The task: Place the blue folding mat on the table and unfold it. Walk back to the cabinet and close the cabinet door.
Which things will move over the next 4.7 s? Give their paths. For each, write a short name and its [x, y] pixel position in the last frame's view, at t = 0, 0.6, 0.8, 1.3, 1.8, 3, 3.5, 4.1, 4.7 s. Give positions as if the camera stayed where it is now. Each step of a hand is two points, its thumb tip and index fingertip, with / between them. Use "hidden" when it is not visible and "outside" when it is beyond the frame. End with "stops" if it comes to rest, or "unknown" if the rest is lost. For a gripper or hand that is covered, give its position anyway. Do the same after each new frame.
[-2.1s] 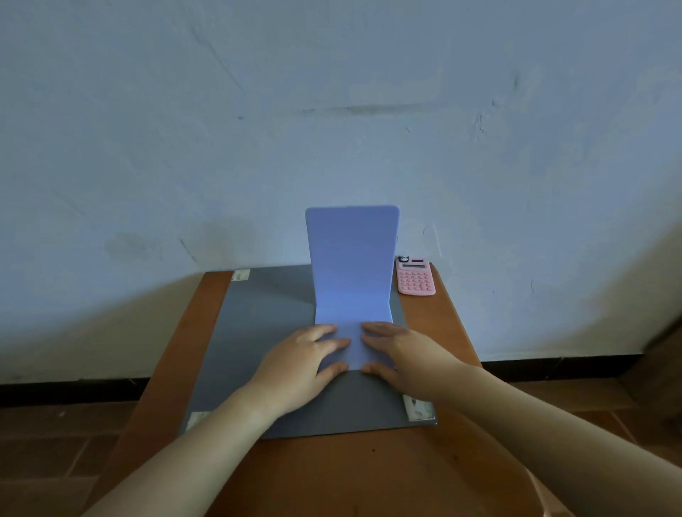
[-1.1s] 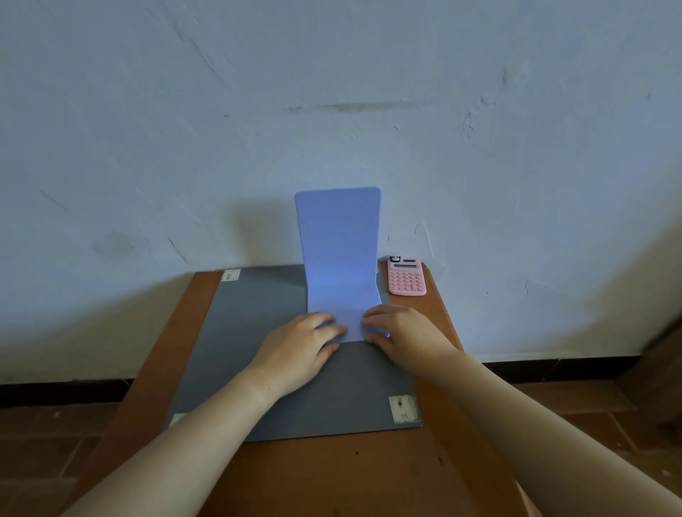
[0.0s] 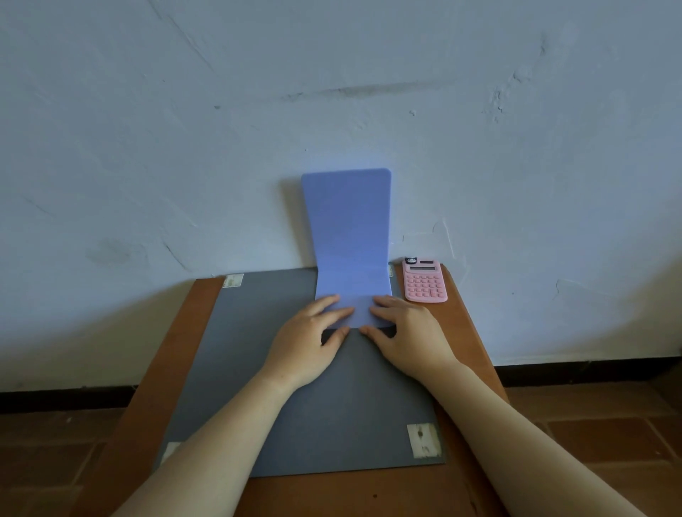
left hand: [347, 326]/[353, 304] [344, 324]/[342, 294] [337, 327]/[336, 296] [244, 282]/[264, 249] unknown
right hand: [363, 325]/[369, 301] [364, 325]/[368, 294] [362, 328]/[368, 294] [303, 309]/[319, 247] unknown

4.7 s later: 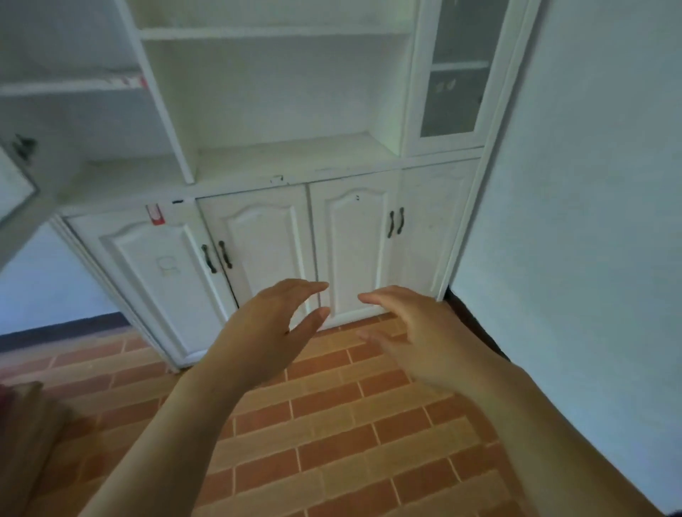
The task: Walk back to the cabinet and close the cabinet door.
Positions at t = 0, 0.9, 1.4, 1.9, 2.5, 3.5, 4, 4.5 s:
white glass cabinet door with stickers: [15, 192] [15, 192] [15, 192] [15, 192] outside outside outside outside
left hand: [329, 312]/[332, 282] outside outside outside outside outside outside [22, 42]/outside
right hand: [354, 327]/[351, 289] outside outside outside outside outside outside [36, 48]/outside

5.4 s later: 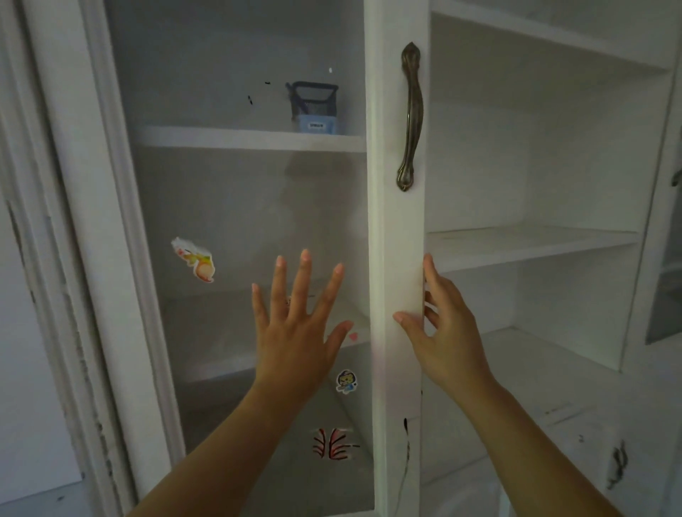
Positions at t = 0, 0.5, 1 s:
left hand: [346, 321]/[331, 265] [333, 317]/[327, 267] [328, 309]/[322, 263]
right hand: [395, 312]/[429, 251] [374, 310]/[397, 259] [365, 304]/[376, 262]

